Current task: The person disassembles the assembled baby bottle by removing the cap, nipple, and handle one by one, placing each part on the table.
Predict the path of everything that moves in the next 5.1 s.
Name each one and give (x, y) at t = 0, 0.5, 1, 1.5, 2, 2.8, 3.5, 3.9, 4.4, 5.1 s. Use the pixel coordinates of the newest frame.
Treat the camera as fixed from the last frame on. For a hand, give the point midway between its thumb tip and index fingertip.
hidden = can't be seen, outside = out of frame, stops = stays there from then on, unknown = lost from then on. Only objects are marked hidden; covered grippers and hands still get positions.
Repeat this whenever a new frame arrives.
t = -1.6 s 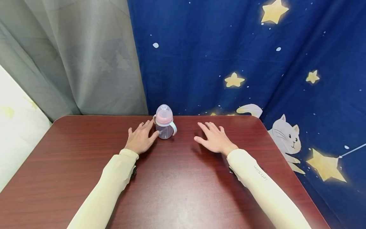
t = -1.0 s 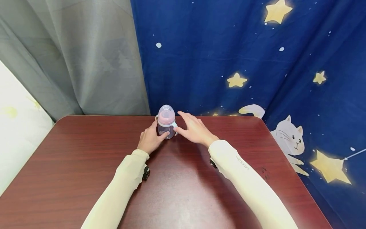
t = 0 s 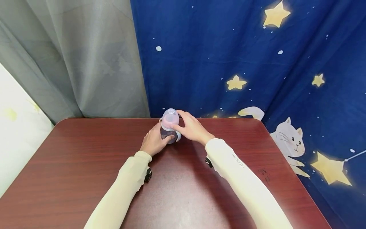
clear baby bottle body: (168, 134) (172, 136) (175, 136) (175, 136) (174, 132) stops
clear dome bottle cap: (170, 116) (180, 121) (183, 119) (188, 115) (199, 109) (197, 139) (196, 148) (195, 148) (196, 149) (197, 151)
pink nipple collar with straw: (170, 123) (177, 126) (179, 126) (181, 125) (178, 120) (177, 118) (177, 119) (178, 119) (178, 119) (180, 121)
light blue bottle handle ring: (169, 128) (175, 131) (177, 131) (178, 131) (176, 128) stops
left hand: (165, 128) (171, 131) (174, 132) (174, 132) (171, 129) (171, 128) (171, 128) (171, 127) (171, 128) (173, 131)
right hand: (170, 119) (175, 123) (178, 123) (183, 117) (194, 112) (193, 140) (192, 149) (192, 150) (191, 149) (179, 127)

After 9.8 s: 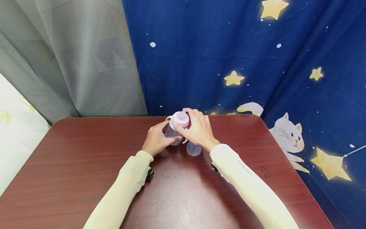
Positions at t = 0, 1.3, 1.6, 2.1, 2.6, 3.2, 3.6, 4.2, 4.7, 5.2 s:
clear baby bottle body: (172, 134) (170, 131) (169, 131) (169, 130) (170, 130) (170, 129) (170, 128) (168, 126) (166, 124) (165, 123)
pink nipple collar with straw: (181, 118) (180, 119) (179, 118) (179, 115) (181, 106) (185, 98) (188, 97) (184, 118) (183, 130) (184, 134)
light blue bottle handle ring: (172, 123) (172, 123) (171, 123) (172, 124) (174, 125) (175, 124) (174, 123) (170, 121) (170, 119) (168, 117)
left hand: (174, 130) (171, 130) (170, 130) (169, 128) (169, 130) (168, 130) (168, 128) (165, 126) (164, 125) (162, 123)
right hand: (177, 118) (176, 120) (175, 120) (175, 116) (177, 107) (181, 98) (185, 97) (179, 118) (178, 132) (179, 136)

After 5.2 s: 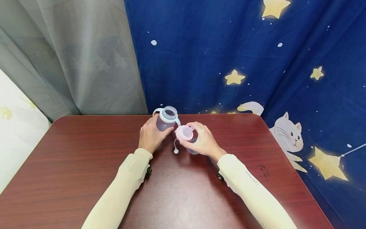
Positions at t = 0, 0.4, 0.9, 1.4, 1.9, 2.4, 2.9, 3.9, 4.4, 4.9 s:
pink nipple collar with straw: (185, 133) (185, 133) (181, 137) stops
light blue bottle handle ring: (168, 116) (166, 113) (166, 113) (167, 115) (168, 115) (168, 115) (172, 117) (175, 117) (178, 112) (184, 110)
right hand: (179, 135) (180, 134) (177, 139) (176, 142) (176, 142) (177, 133) (174, 118) (172, 118) (175, 114) (181, 113)

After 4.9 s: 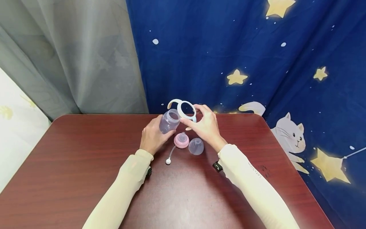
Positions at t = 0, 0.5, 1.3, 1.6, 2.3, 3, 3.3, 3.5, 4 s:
light blue bottle handle ring: (186, 110) (189, 116) (193, 130) (191, 140) (190, 153) (192, 154) stops
right hand: (183, 114) (186, 120) (190, 135) (187, 145) (187, 157) (189, 160) (190, 163) (190, 163) (193, 155)

